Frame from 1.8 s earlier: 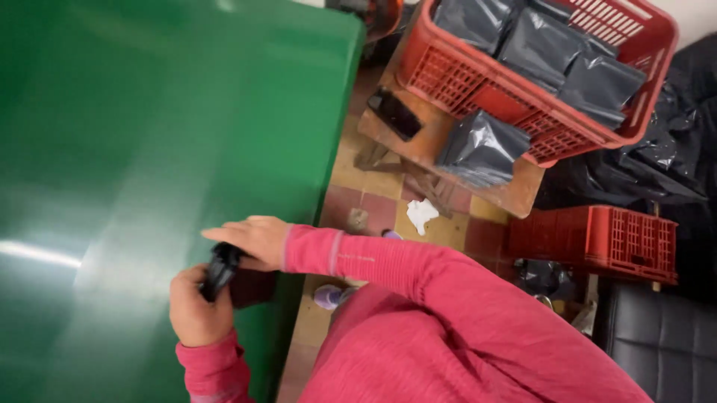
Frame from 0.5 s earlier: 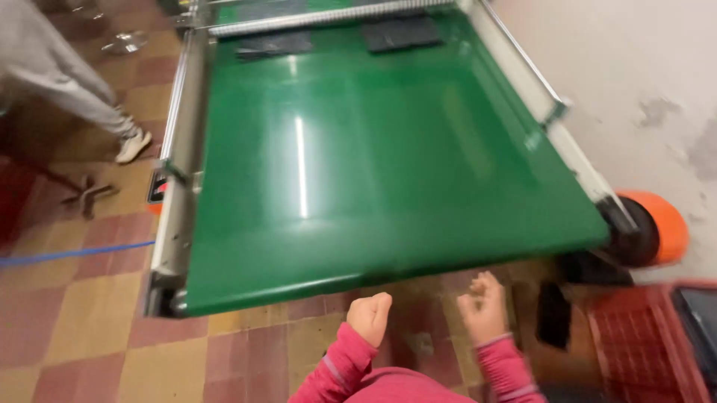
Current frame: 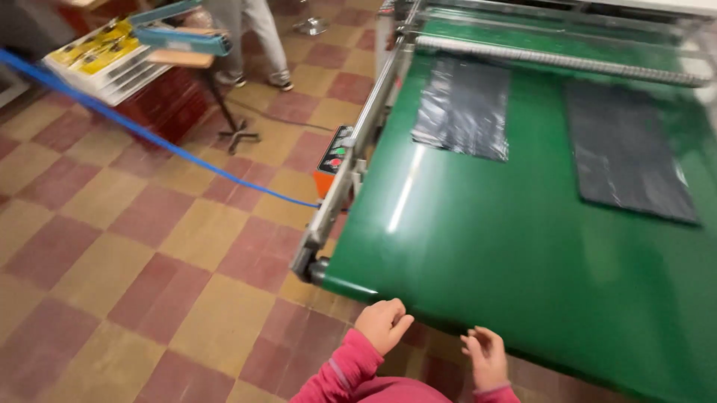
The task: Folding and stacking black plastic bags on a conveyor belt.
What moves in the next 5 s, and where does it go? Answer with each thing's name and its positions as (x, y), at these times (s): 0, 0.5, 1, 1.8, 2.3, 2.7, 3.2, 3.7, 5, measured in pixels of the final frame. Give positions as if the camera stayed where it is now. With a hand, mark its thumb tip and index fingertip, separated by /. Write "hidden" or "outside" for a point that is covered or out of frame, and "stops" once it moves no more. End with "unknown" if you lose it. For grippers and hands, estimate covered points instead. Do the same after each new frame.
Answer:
glossy black plastic bag: (464, 107) (464, 107) (441, 158) (438, 179) (435, 214) (428, 239) (443, 225) (473, 235) (341, 282)
matte black plastic bag: (625, 149) (625, 149) (625, 149) (625, 149) (625, 149) (625, 149) (625, 149) (625, 149) (602, 320)
left hand: (409, 314)/(397, 317) (417, 204)/(413, 192) (427, 233)/(425, 200) (386, 289)/(393, 281) (374, 211)/(371, 205) (374, 196)/(371, 190) (383, 199)/(395, 213) (396, 262)/(396, 232) outside
right hand: (472, 339)/(479, 327) (470, 302)/(465, 303) (469, 280)/(461, 283) (453, 294)/(457, 282) (522, 259)/(481, 263) (454, 210)/(469, 195) (456, 206)/(456, 195) (477, 282)/(479, 270) outside

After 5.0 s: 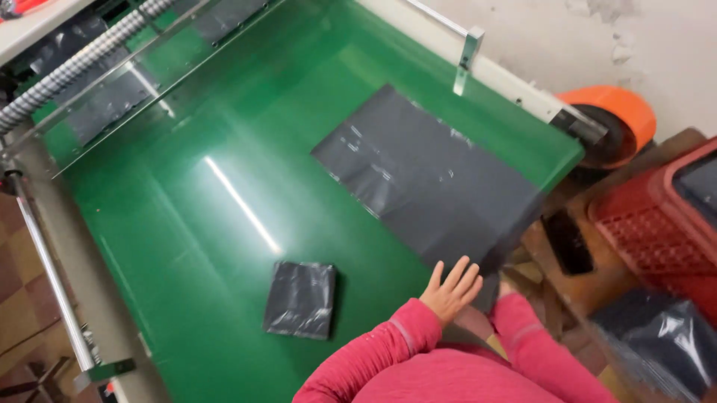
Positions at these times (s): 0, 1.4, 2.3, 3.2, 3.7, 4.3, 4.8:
glossy black plastic bag: (300, 300) (300, 300) (300, 300) (300, 300) (293, 222) (283, 222) (565, 225)
matte black plastic bag: (431, 190) (380, 119) (401, 134) (389, 161) (294, 216) (288, 219) (572, 222)
left hand: (463, 296)/(479, 277) (345, 122)/(357, 124) (395, 190)/(385, 191) (372, 182)/(366, 179) (270, 209)/(257, 206) (274, 209)/(262, 204) (453, 240)/(448, 220)
right hand: (499, 261)/(488, 258) (386, 82)/(382, 69) (395, 186)/(384, 168) (408, 178)/(407, 161) (315, 223)/(316, 207) (293, 213)/(294, 173) (602, 251)/(603, 250)

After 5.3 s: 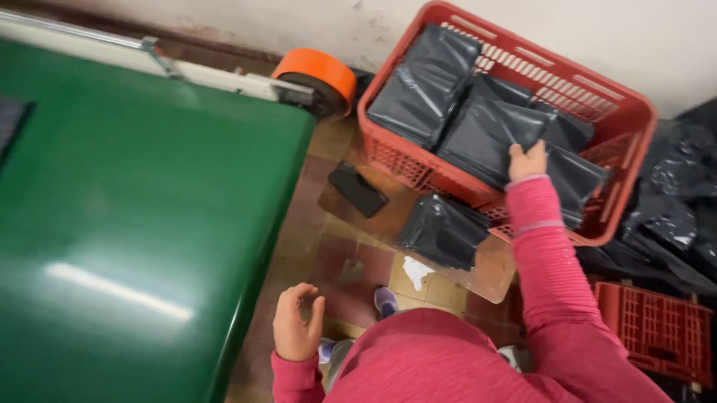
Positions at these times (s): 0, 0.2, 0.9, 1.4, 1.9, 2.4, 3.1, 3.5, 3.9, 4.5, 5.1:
matte black plastic bag: (493, 135) (498, 107) stops
matte black plastic bag: (10, 125) (10, 125) (10, 125) (10, 125) (10, 125) (10, 125) (10, 125) (10, 125) (10, 125) (10, 125) (119, 256)
left hand: (319, 298)/(311, 287) (323, 306)/(308, 296) outside outside outside outside outside outside outside outside (271, 305)/(272, 291)
right hand: (514, 143)/(526, 133) (509, 136)/(545, 101) outside outside outside outside outside outside outside (275, 390)/(282, 402) (345, 267)/(321, 251)

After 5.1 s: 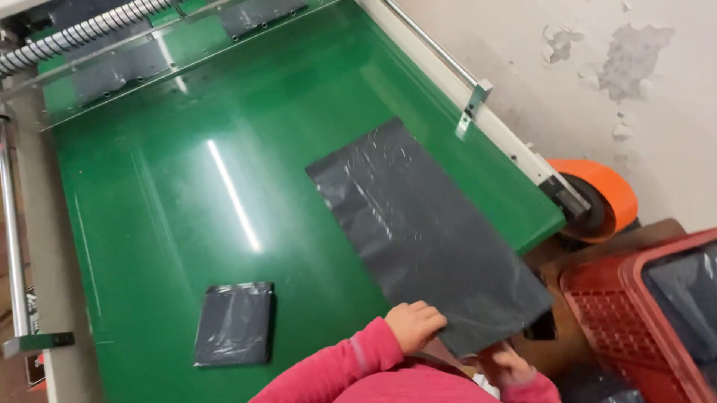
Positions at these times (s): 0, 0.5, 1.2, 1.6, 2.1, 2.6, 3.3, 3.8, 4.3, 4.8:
glossy black plastic bag: (235, 325) (235, 325) (235, 325) (235, 325) (235, 325) (235, 325) (284, 272) (262, 272) (470, 287) outside
matte black plastic bag: (428, 235) (397, 224) (390, 225) (399, 228) (423, 239) (432, 240) (294, 259) (266, 267) (464, 276) outside
left hand: (433, 337)/(441, 326) (337, 190)/(328, 193) (319, 196)/(347, 194) (352, 237)/(329, 220) (401, 243)/(399, 248) (394, 225)/(381, 223) (223, 283)/(208, 289) (243, 274)/(229, 271) (443, 324)/(441, 311) (503, 371)/(506, 354)
right hand: (501, 354)/(477, 317) (430, 165)/(432, 149) (399, 167)/(394, 154) (435, 225)/(427, 217) (414, 277)/(404, 262) (444, 260)/(444, 263) (268, 289)/(275, 274) (263, 287)/(260, 244) (540, 339)/(542, 340) outside

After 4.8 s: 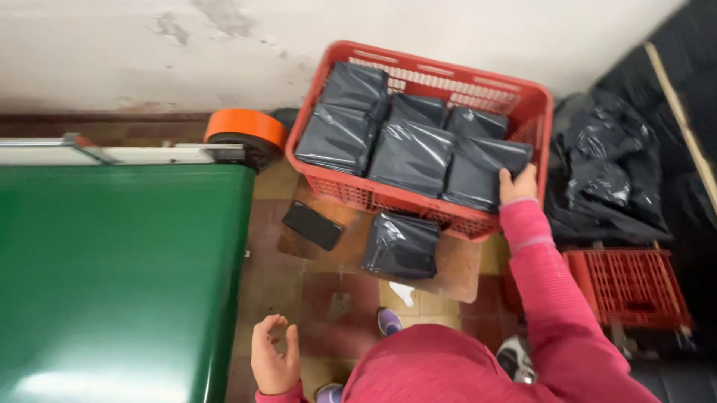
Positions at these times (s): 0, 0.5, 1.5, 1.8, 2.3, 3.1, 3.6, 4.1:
left hand: (293, 324)/(279, 313) (250, 379)/(267, 385) outside outside outside outside outside outside
right hand: (502, 170)/(526, 161) (322, 276)/(310, 265) outside outside outside outside outside outside

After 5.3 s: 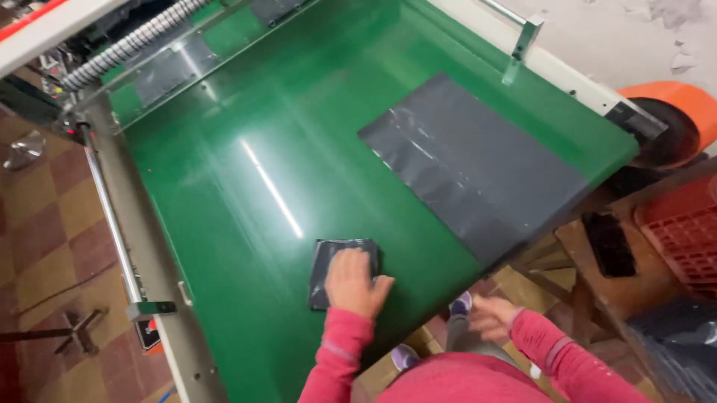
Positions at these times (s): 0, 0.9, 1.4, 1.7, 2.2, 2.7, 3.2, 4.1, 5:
glossy black plastic bag: (343, 272) (324, 259) (324, 259) (324, 259) (324, 259) (324, 259) (324, 259) (358, 219) (633, 155)
matte black plastic bag: (473, 168) (454, 98) (441, 92) (427, 93) (453, 104) (474, 130) (474, 154) (308, 232) outside
left hand: (388, 279)/(365, 253) (393, 107)/(390, 102) (381, 106)/(365, 106) (387, 118)/(396, 118) (423, 154)/(394, 140) (449, 148)/(452, 163) (456, 147)/(444, 148) (307, 221)/(290, 216) unknown
right hand: (487, 279)/(476, 282) (515, 67)/(505, 65) (433, 61)/(427, 41) (432, 66)/(425, 54) (493, 128)/(488, 123) (474, 189)/(467, 179) (503, 170)/(495, 166) (341, 230)/(345, 210) outside

